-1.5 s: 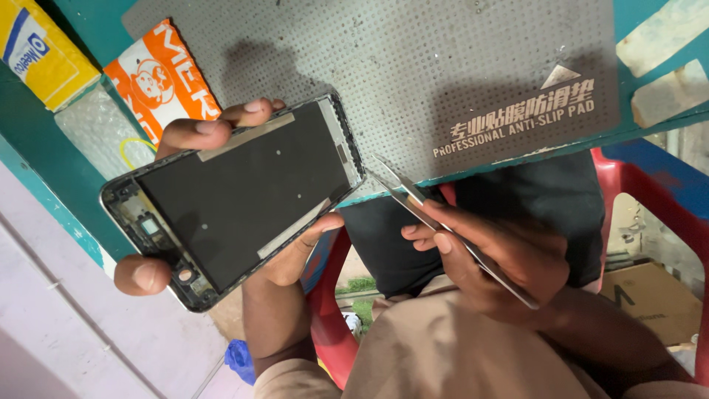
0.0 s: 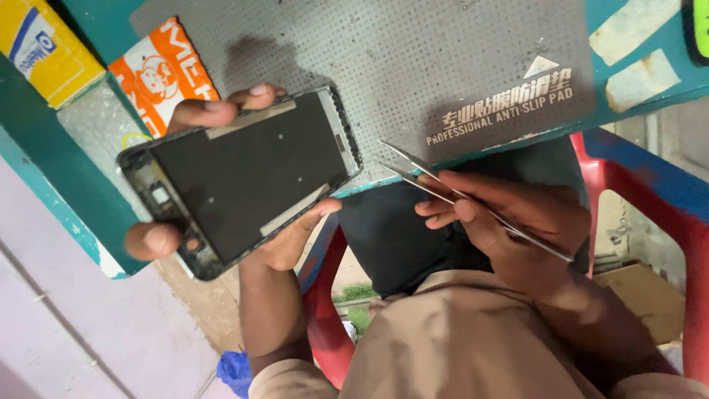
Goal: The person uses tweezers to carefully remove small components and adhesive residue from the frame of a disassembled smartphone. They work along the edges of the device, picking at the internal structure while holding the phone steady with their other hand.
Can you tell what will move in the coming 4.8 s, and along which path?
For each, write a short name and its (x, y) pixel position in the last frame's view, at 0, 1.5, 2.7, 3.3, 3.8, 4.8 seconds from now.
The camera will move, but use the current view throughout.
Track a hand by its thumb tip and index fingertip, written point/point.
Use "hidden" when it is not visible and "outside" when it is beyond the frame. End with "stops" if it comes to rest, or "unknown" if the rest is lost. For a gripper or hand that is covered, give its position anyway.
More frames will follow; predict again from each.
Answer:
disassembled black smartphone: (241, 181) (268, 163) (259, 160) stops
metal tweezers: (474, 206) (445, 184) (445, 177) (443, 174) (441, 168) (448, 170)
left hand: (322, 220)/(235, 119) (192, 218)/(246, 106) (199, 227)/(242, 109) (200, 223)/(239, 102) (210, 226)/(244, 114) (188, 225)/(238, 107)
right hand: (460, 203)/(447, 171) (430, 188)/(433, 146) (429, 176)/(428, 136) (428, 174)/(425, 134) (424, 163)/(421, 124) (429, 167)/(427, 129)

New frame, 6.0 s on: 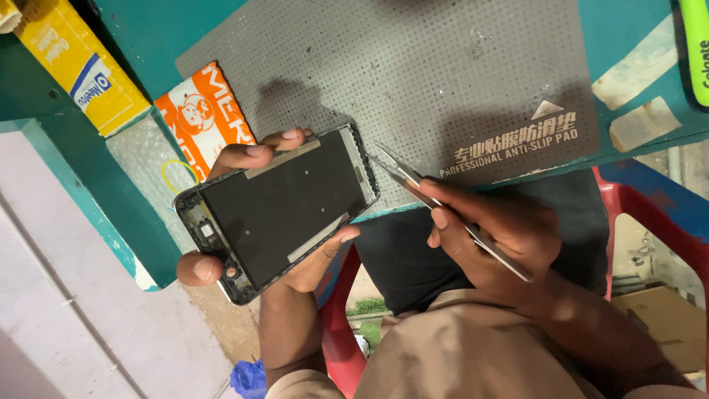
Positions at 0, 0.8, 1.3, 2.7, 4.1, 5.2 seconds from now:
left hand: (224, 270)/(264, 172) (295, 259)/(271, 170) (303, 261)/(270, 174) (345, 254)/(271, 164) (355, 246)/(270, 161) (345, 254)/(268, 165)

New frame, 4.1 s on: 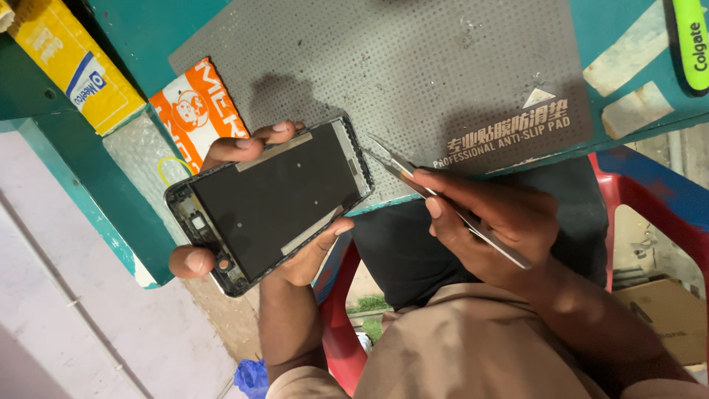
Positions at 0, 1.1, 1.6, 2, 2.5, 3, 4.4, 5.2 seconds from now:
left hand: (348, 239)/(263, 155) (338, 247)/(261, 159) (334, 249)/(259, 162) (344, 241)/(260, 160) (342, 240)/(259, 158) (346, 233)/(263, 155) (339, 241)/(264, 156) (247, 263)/(253, 158)

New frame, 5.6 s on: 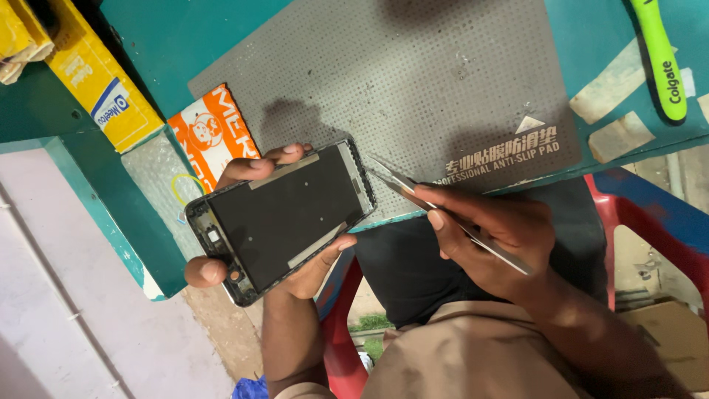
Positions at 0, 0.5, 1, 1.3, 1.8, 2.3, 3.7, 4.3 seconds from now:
metal tweezers: (448, 216) (442, 218) (439, 213) (443, 213) (442, 214) (443, 214) (452, 99) (405, 95)
left hand: (347, 254)/(274, 178) (350, 250)/(272, 176) (341, 256)/(271, 177) (301, 267)/(265, 172) (352, 252)/(273, 174) (347, 254)/(273, 177) (295, 261)/(264, 178) (353, 248)/(261, 176)
right hand: (431, 211)/(423, 183) (427, 212)/(418, 184) (426, 208)/(416, 180) (427, 209)/(418, 180) (426, 210)/(416, 179) (427, 208)/(418, 180) (413, 114)/(473, 29) (379, 135)/(417, 59)

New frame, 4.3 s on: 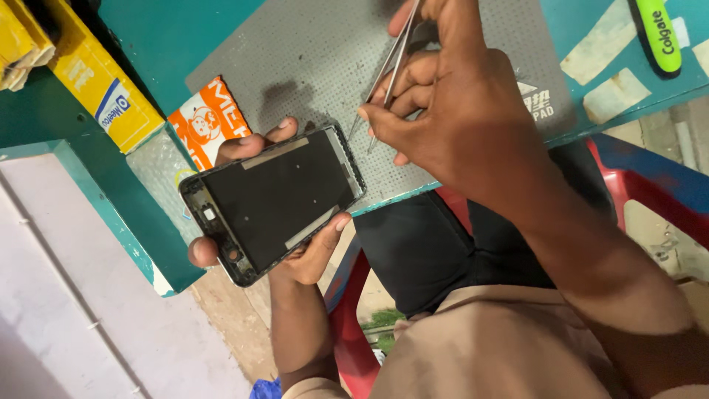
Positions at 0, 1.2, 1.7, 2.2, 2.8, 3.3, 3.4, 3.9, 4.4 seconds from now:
right hand: (370, 106)/(401, 25) (365, 108)/(399, 31) (368, 110)/(398, 34) (367, 113)/(396, 38) (369, 112)/(398, 39) (367, 110)/(401, 43) (368, 111)/(400, 44) (367, 107)/(400, 36) (371, 110)/(403, 38)

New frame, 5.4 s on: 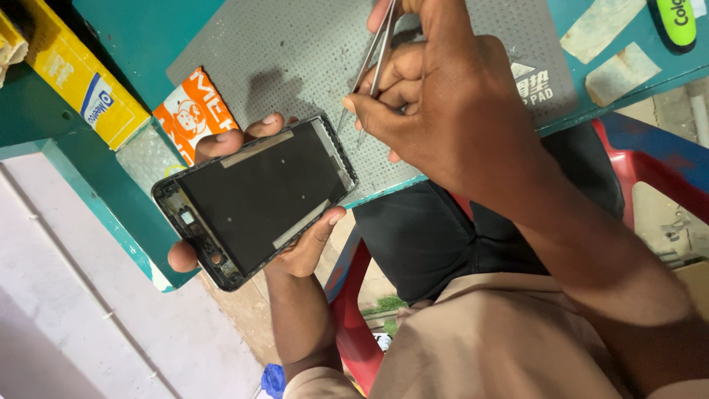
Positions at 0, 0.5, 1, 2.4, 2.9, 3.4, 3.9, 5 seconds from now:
left hand: (348, 213)/(237, 149) (347, 217)/(238, 149) (348, 212)/(235, 150) (339, 226)/(239, 151) (344, 219)/(236, 150) (343, 217)/(234, 150) (344, 220)/(237, 147) (297, 249)/(230, 145)

